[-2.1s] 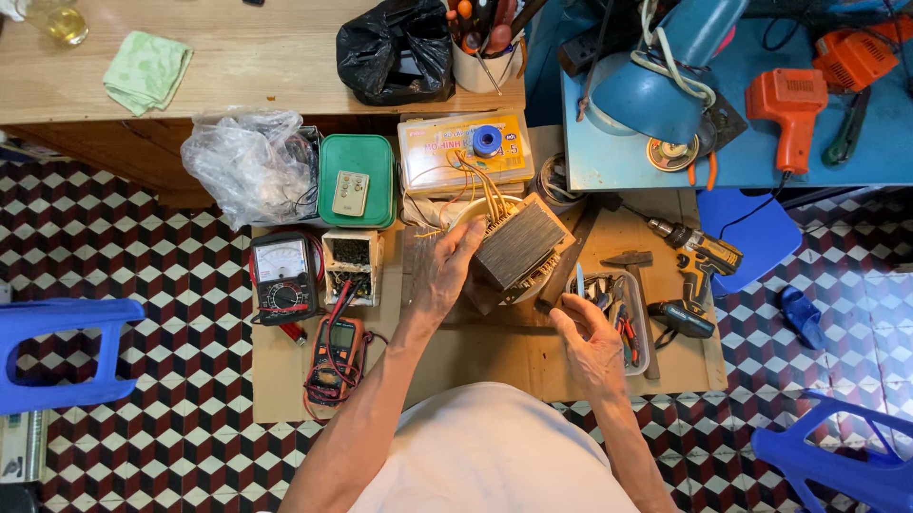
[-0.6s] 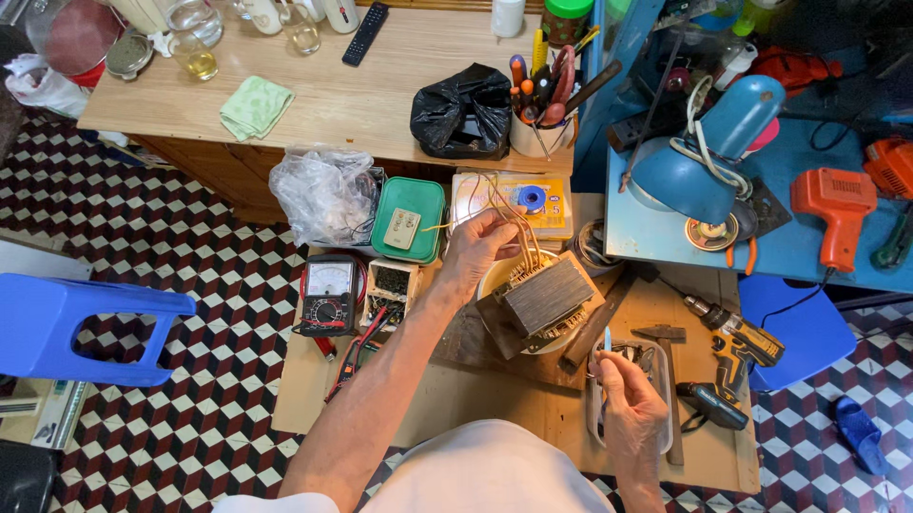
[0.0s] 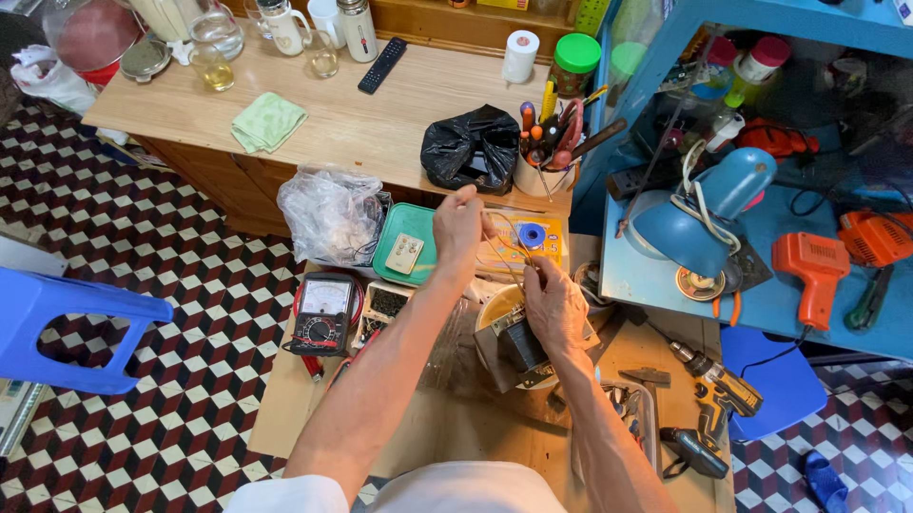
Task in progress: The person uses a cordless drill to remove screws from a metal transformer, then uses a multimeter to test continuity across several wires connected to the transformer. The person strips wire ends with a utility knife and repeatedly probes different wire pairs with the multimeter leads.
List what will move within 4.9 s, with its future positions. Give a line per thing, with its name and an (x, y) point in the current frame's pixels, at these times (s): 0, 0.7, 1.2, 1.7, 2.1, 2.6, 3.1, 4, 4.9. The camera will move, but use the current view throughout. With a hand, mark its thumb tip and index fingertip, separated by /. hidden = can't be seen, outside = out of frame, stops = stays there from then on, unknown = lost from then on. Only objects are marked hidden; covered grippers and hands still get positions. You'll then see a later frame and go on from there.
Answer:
orange digital multimeter: (342, 370) (342, 370) (342, 370) (342, 370) (342, 370) (340, 384) (366, 406) outside outside
red multimeter probe: (372, 350) (372, 350) (372, 350) (372, 350) (372, 350) (372, 350) (372, 350) hidden outside
white wire: (499, 228) (426, 210) (398, 261) (394, 314) hidden hidden hidden hidden hidden
yellow wire: (506, 254) (504, 247) (502, 227) (499, 265) (499, 265) (499, 265) (499, 265) hidden hidden
left hand: (488, 203)/(483, 189) (383, 100)/(382, 61) (316, 254)/(362, 259) (362, 331)/(381, 327) (403, 410)/(411, 417) (368, 411)/(332, 386) (385, 414)/(371, 411) outside/(209, 436) (626, 502)/(628, 451)
right hand: (529, 268)/(533, 259) (537, 267)/(538, 260) (569, 214)/(561, 211) (545, 284)/(547, 280) (500, 343)/(502, 335) (449, 424)/(458, 374) (463, 460)/(473, 431) (368, 503)/(399, 381) outside

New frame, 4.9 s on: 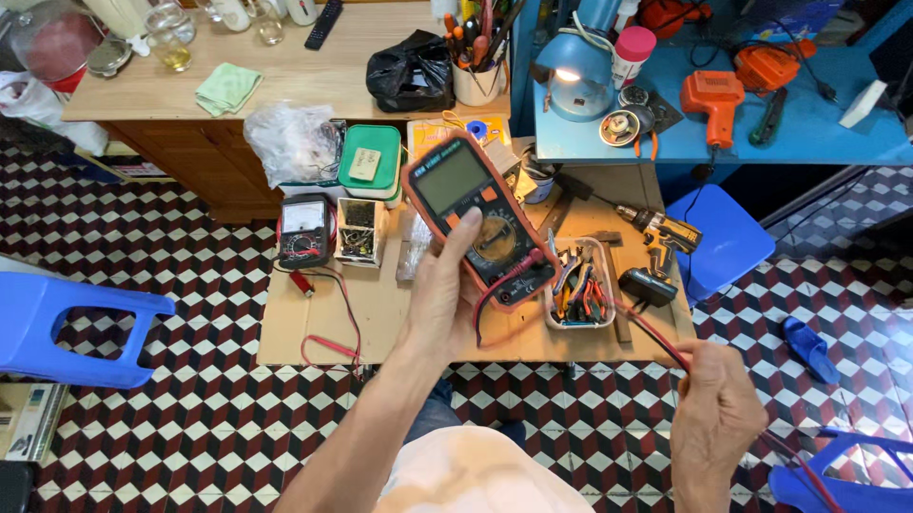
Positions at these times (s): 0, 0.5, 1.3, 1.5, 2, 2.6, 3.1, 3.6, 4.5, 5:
orange digital multimeter: (478, 221) (520, 279) (506, 265) (511, 269) (518, 281) (502, 292) (479, 291) (428, 325) (422, 147) (427, 152)
red multimeter probe: (816, 484) (747, 425) (662, 352) hidden hidden hidden hidden hidden hidden (465, 364)
left hand: (472, 213)/(488, 206) (493, 259)/(515, 258) (496, 267)/(509, 261) (495, 259)/(511, 257) (493, 246)/(522, 263) (481, 250)/(520, 274) (454, 254)/(496, 274) (412, 285)/(457, 304) (421, 134)/(430, 148) (428, 158)/(419, 169)
right hand: (699, 344)/(678, 347) (557, 325)/(564, 304) (530, 290)/(541, 300) (526, 294)/(540, 294) (513, 305)/(520, 295) (497, 318)/(494, 307) (477, 317)/(477, 307) (440, 349)/(431, 335) (463, 381)/(461, 372) (449, 380)/(465, 358)

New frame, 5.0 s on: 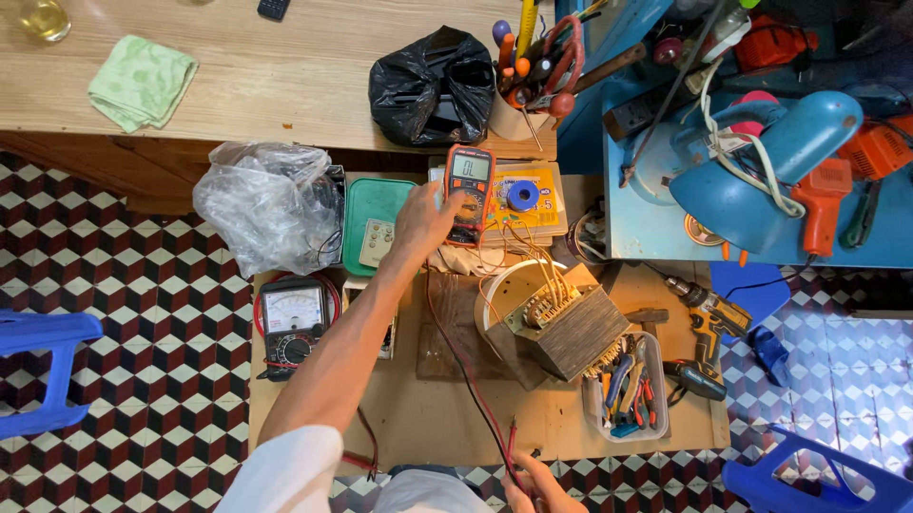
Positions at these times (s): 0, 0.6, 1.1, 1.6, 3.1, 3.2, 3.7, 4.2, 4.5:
red multimeter probe: (512, 439) (531, 459) (557, 487) (652, 390) (589, 338) (595, 343) (633, 366) (643, 376) (635, 392)
black multimeter probe: hidden hidden (552, 500) (647, 423) (604, 344) (609, 344) (648, 369) (657, 374) (646, 390)
white wire: hidden hidden hidden hidden (721, 446) (726, 458) (630, 427) (687, 424) (625, 378)
yellow wire: hidden hidden hidden hidden (564, 312) (567, 315) (586, 343) (590, 337) (574, 321)
left hand: (463, 195)/(443, 197) (533, 492)/(530, 511) outside (501, 424)/(494, 377) (628, 439)/(629, 404) (636, 445)/(638, 414) (528, 424)/(531, 382) (611, 357)/(607, 347) (595, 346)/(589, 331)
right hand: (507, 477)/(518, 443) outside (581, 468)/(529, 434) (698, 419)/(628, 395) (576, 366)/(575, 364) (587, 367)/(579, 362) (621, 386)/(604, 377) (631, 400)/(614, 391) (620, 411)/(606, 405)

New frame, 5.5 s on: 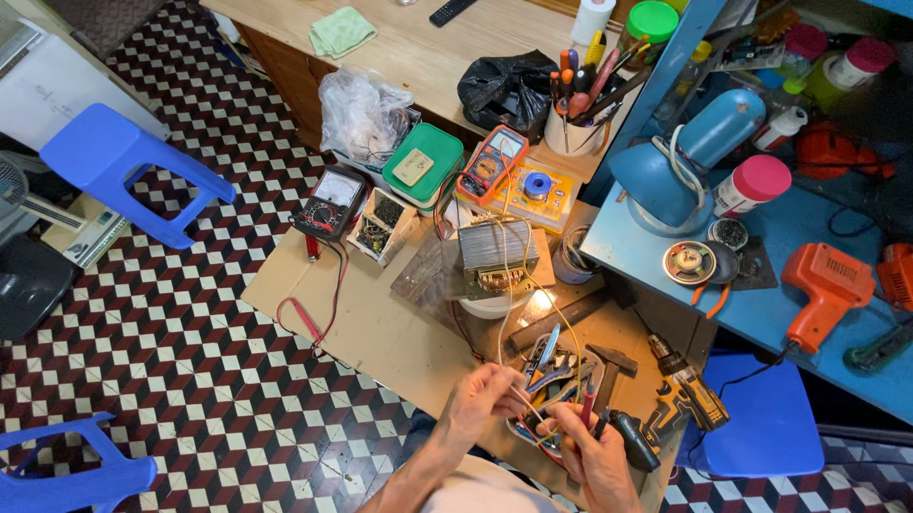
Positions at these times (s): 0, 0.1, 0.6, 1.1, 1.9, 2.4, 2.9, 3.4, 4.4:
red multimeter probe: (586, 408) (579, 416) (615, 422) (660, 433) (677, 475) outside (584, 417) (557, 377) (582, 374)
black multimeter probe: (601, 425) (593, 426) (621, 440) (664, 449) (674, 491) (634, 464) (588, 434) (563, 393) (587, 390)
white wire: (502, 339) (508, 342) (414, 325) (371, 299) (443, 319) (417, 296) (428, 306) (443, 296) (437, 283)
yellow wire: (568, 331) (561, 331) (592, 322) (616, 329) (619, 348) (625, 404) (588, 282) (570, 285) (494, 302)
left hand: (505, 373)/(520, 384) (520, 388)/(530, 398) (418, 373)/(437, 373) (313, 351)/(332, 368) (390, 353)/(392, 349) (357, 315)/(366, 323) (463, 361)/(472, 367) (481, 349)/(495, 365) (507, 354)/(526, 351)
right hand: (566, 412)/(552, 414) (561, 416)/(548, 418) (587, 415)/(577, 415) (622, 407)/(606, 405) (648, 450)/(628, 455) outside (551, 411)/(545, 399) (530, 381)/(516, 366) (556, 377)/(542, 368)

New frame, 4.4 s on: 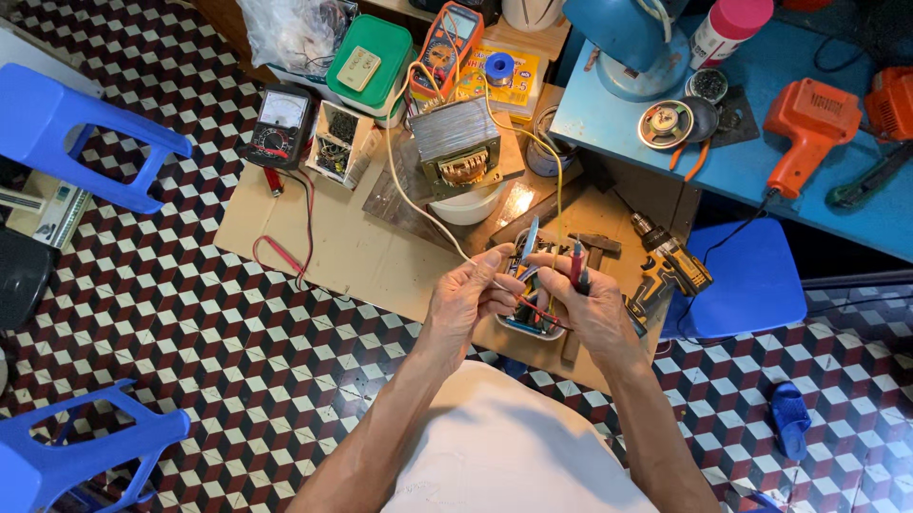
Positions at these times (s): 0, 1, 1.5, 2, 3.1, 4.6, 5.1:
red multimeter probe: (576, 265) (589, 297) (545, 287) (522, 315) (478, 300) (367, 217) (324, 218)
black multimeter probe: (583, 281) (601, 329) (571, 319) (558, 313) (519, 266) (395, 192) (482, 28)
white wire: (399, 192) (402, 193) (400, 196) (409, 197) (362, 194) (295, 134) (279, 135)
left hand: (490, 257)/(513, 251) (508, 245)/(528, 241) (505, 245)/(521, 238) (517, 252)/(527, 242) (461, 243)/(455, 221) (357, 158)/(369, 140) (328, 166)/(345, 153)
right hand: (548, 273)/(533, 266) (576, 300)/(559, 286) (548, 296)/(526, 309) (534, 295)/(519, 316) (485, 257)/(481, 247) (370, 176)/(378, 188) (454, 20)/(474, 43)

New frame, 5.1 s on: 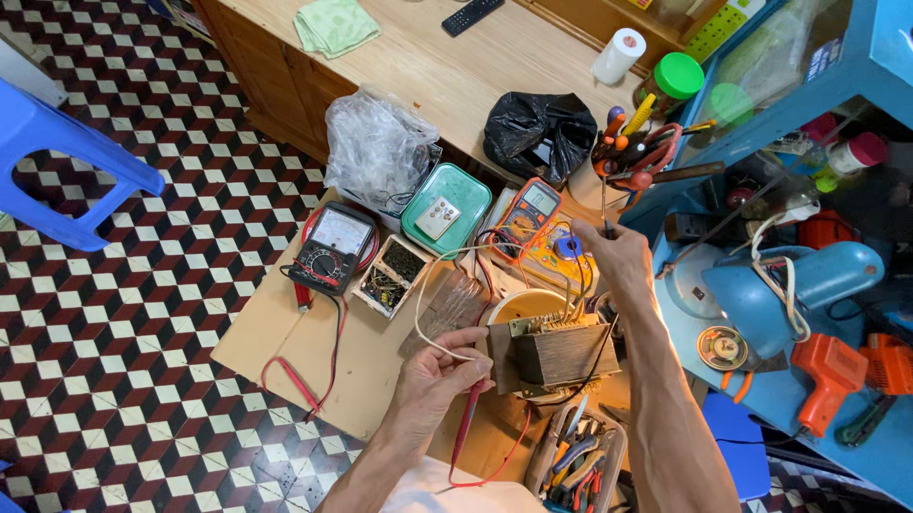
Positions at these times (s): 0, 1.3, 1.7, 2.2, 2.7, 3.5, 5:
red multimeter probe: (466, 416) (571, 469) hidden hidden hidden hidden hidden
black multimeter probe: (609, 231) (682, 489) (660, 443) (662, 464) (655, 452) (649, 456) (613, 472)
white wire: (419, 306) (510, 323) (510, 332) (511, 348) (504, 351) (500, 350) (484, 334)
yellow wire: hidden (611, 399) (632, 394) (616, 388) (607, 388) (607, 387) (613, 401)
left hand: (482, 365)/(483, 337) (630, 436)/(638, 433) (619, 448)/(623, 442) (588, 446)/(596, 440) (569, 443)/(578, 439) (564, 438)/(570, 433) (561, 428)/(566, 413)
right hand: (589, 219)/(591, 234) (667, 465)/(678, 449) (675, 449)/(666, 416) (643, 444)/(645, 411) (642, 443)/(631, 417) (643, 437)/(626, 418) (616, 449)/(603, 426)

